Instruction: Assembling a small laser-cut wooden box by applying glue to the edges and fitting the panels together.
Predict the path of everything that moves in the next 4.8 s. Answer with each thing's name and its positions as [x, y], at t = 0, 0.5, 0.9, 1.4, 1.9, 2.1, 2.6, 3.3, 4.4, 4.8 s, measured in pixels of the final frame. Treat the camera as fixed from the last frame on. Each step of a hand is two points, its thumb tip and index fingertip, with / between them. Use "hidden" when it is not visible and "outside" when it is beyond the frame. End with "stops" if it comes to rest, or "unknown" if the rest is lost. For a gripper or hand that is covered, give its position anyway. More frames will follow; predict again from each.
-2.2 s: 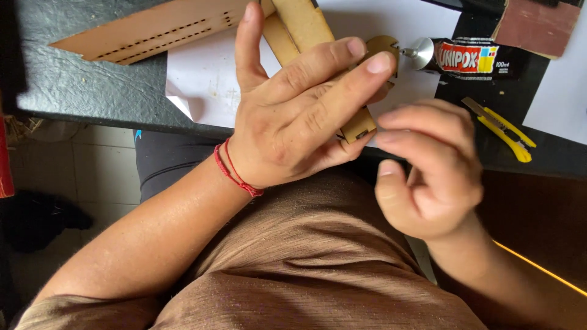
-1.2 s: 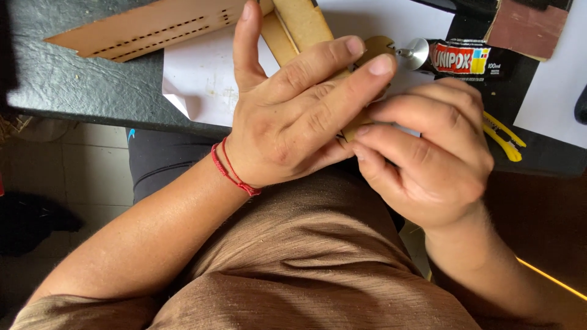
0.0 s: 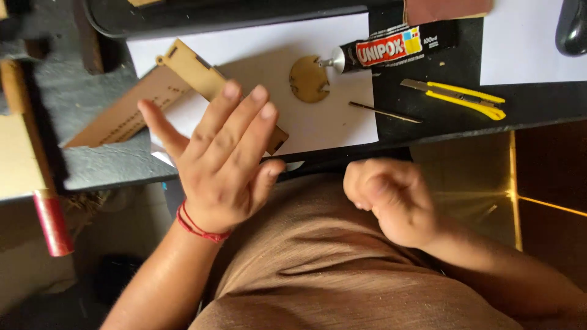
laser-cut wooden box with hinged lid: [202, 92] [202, 92] [202, 92] [202, 92] [202, 92] [202, 92] [202, 92] [202, 92] [237, 187] [267, 195]
left hand: [279, 170]/[275, 109] outside/[136, 269] outside outside outside outside outside [154, 269]/[149, 274] [288, 302]/[289, 255] [258, 305]/[183, 202]
right hand: [374, 182]/[375, 211] [184, 305]/[170, 300] outside outside [12, 319]/outside outside outside [216, 239]/[190, 203] [327, 214]/[264, 160] [332, 275]/[307, 165]

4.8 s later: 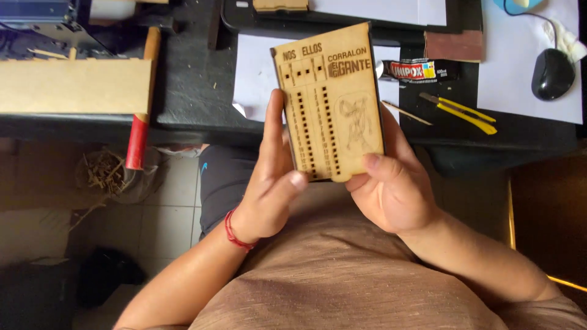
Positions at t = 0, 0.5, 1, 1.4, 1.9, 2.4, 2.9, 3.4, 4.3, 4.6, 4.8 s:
laser-cut wooden box with hinged lid: [328, 105] [354, 108] [355, 112] [344, 180] [372, 215] [355, 218] [342, 223] [343, 233] [336, 226] [335, 222] [338, 220]
left hand: [311, 173]/[275, 96] [325, 178]/[296, 100] [306, 184]/[315, 117] [308, 206]/[314, 167] [333, 228]/[334, 169] [318, 215]/[342, 171] [322, 212]/[325, 184] [336, 215]/[338, 201] [336, 203]/[333, 191] [327, 196]/[331, 183] [325, 208]/[322, 174]
right hand: [368, 158]/[357, 94] [378, 158]/[375, 103] [380, 148]/[408, 86] [383, 226]/[352, 143] [357, 235]/[364, 195] [350, 245]/[359, 200] [371, 215]/[360, 185] [375, 221]/[376, 201] [355, 215]/[360, 192] [367, 199]/[355, 185] [374, 194]/[371, 189]

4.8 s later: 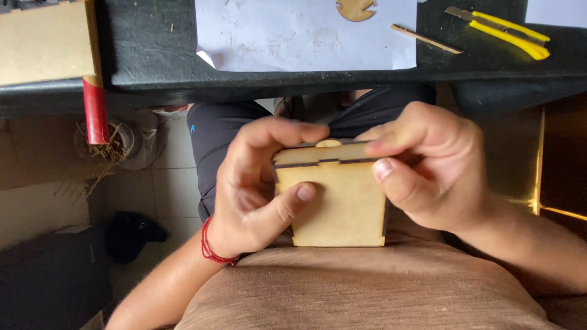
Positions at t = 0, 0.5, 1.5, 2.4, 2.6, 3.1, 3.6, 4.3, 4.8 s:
laser-cut wooden box with hinged lid: [332, 194] [346, 200] [353, 208] [342, 212] [347, 214] [315, 170] [347, 59] [325, 59] [332, 50]
left hand: [308, 190]/[304, 142] [332, 204]/[334, 160] [344, 207]/[351, 157] [318, 182]/[332, 163] [339, 194]/[344, 168] [276, 154]/[289, 96] outside/[321, 272] [301, 129]/[323, 72] [303, 98]/[324, 76]
right hand: [377, 161]/[373, 154] [373, 171]/[373, 162] [393, 171]/[377, 161] [385, 172]/[375, 172] [344, 177]/[391, 177] [352, 203]/[312, 155] [422, 64]/[378, 2] [391, 68]/outside [379, 159]/outside

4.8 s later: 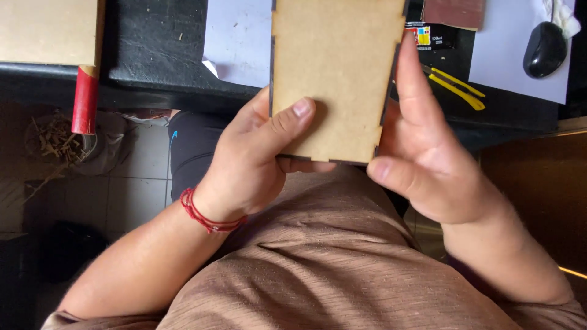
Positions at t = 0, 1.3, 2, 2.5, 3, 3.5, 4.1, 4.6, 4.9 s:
laser-cut wooden box with hinged lid: [335, 73] [284, 77] [276, 82] [264, 78] [261, 80] [273, 86] [268, 82] [267, 84] [270, 88]
yellow utility knife: [454, 87] [446, 80] [401, 151] [384, 137] [380, 131] [390, 130] [406, 118] [395, 128] [417, 130]
left hand: [308, 107]/[321, 95] [260, 109]/[290, 91] [281, 124]/[300, 98] [279, 127]/[295, 90] [286, 135]/[294, 93] [287, 135]/[300, 94] [299, 145]/[305, 104] [300, 149]/[302, 108] [302, 151]/[303, 107]
right hand: [367, 160]/[401, 37] [451, 90]/[464, 67] [406, 149]/[407, 127] [393, 135]/[388, 115] [391, 129]/[382, 109] [401, 126]/[394, 107] [416, 125]/[409, 99] [405, 134]/[398, 111] [428, 132]/[415, 113]

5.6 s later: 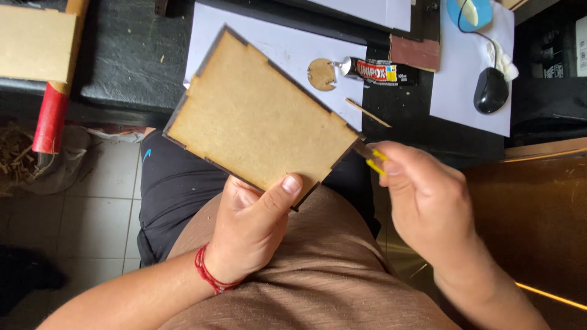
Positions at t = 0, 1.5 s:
laser-cut wooden box with hinged lid: [261, 116] [285, 194]
yellow utility knife: [377, 160] [407, 118]
left hand: [292, 181]/[292, 140] [265, 202]/[280, 176]
right hand: [387, 168]/[375, 153] [398, 154]/[403, 115]

